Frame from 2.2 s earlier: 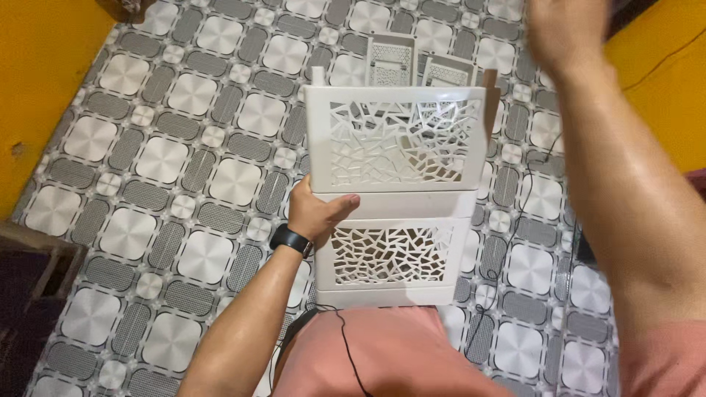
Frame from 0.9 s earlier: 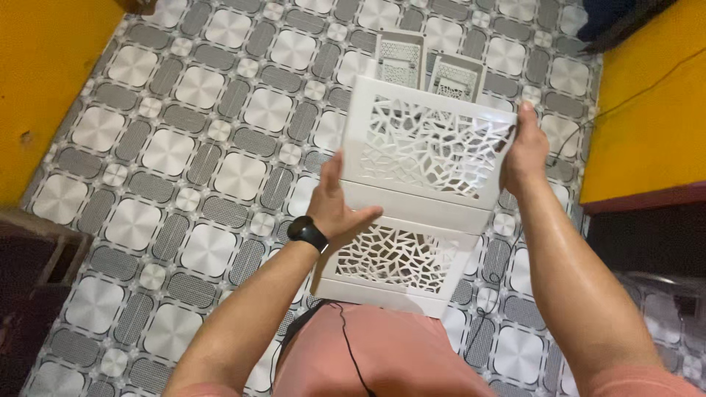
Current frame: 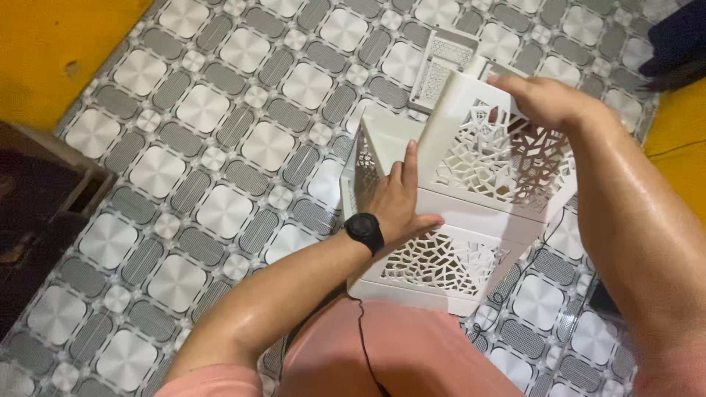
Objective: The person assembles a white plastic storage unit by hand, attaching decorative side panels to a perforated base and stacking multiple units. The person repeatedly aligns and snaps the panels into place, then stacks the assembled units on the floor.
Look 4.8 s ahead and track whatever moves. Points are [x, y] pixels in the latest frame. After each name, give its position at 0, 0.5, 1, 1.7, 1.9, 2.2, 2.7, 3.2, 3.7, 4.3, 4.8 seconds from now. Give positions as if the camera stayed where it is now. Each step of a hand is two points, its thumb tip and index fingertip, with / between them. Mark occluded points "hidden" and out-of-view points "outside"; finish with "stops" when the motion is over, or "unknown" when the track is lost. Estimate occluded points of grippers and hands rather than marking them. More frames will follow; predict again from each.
white plastic storage rack: [458, 204] [459, 202] [460, 204] [461, 202] [462, 202] [462, 205] [467, 210] [435, 172] [404, 70] [442, 61] outside
left hand: [440, 222]/[407, 139] [442, 223]/[410, 141] [445, 229]/[424, 144] [443, 223]/[414, 142] [440, 224]/[413, 143] [441, 227]/[413, 145] [413, 180]/[386, 144] [398, 158]/[404, 162] [442, 109]/[437, 111] [319, 76]/[298, 67] [369, 43]/[371, 37]
right hand: [493, 78]/[499, 98] [502, 81]/[508, 91] [459, 41]/[459, 67] [471, 138]/[482, 110] [466, 144]/[481, 109] [466, 148]/[485, 111] [459, 151]/[486, 117] [480, 139]/[549, 74] [465, 111]/[436, 122] [536, 55]/[515, 56] outside

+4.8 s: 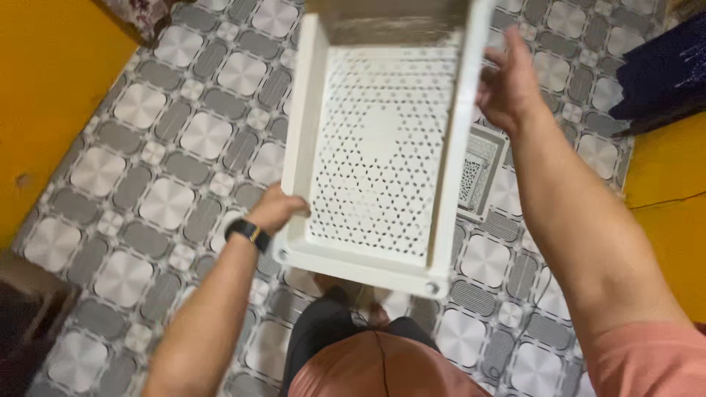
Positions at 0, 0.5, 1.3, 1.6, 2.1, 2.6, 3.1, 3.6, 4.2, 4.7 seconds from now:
white plastic storage rack: [381, 143] [279, 108] [216, 184] [219, 193] [236, 131] [222, 88] [207, 148] [207, 176] [217, 187] [248, 197]
white lattice side panel: [417, 145] [417, 145] [417, 145] [393, 185] [420, 190] [441, 140] [427, 153] [413, 150] [411, 152] [409, 141]
left hand: [307, 208]/[312, 193] [301, 188]/[295, 174] [267, 275]/[253, 264] [269, 282]/[251, 274] [281, 222]/[263, 211] [292, 175]/[260, 170] [300, 215]/[253, 213] [304, 228]/[260, 231] [307, 232]/[265, 239] [307, 239]/[278, 233]
right hand: [500, 35]/[474, 48] [421, 175]/[422, 181] [414, 203]/[417, 195] [430, 195]/[433, 199] [450, 202]/[445, 202] [497, 163]/[486, 159] [473, 231]/[464, 224] [450, 237]/[444, 229] [441, 244]/[438, 236] [446, 218]/[455, 184]

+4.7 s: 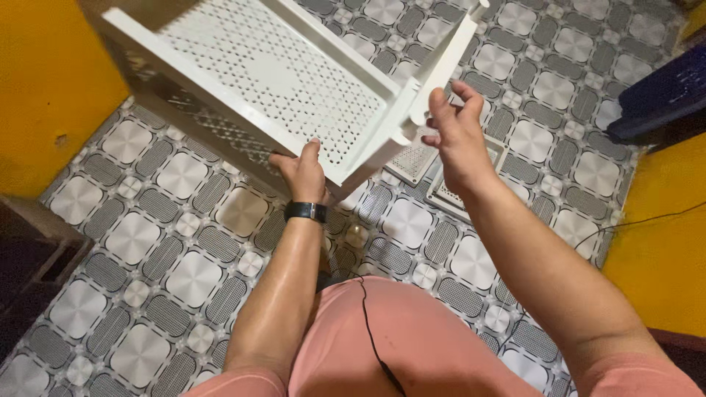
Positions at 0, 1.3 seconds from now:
white plastic storage rack: [265, 94] [391, 344]
white lattice side panel: [417, 105] [402, 153]
left hand: [313, 141]/[287, 142] [231, 332]/[289, 228]
right hand: [445, 95]/[455, 87] [543, 220]/[487, 190]

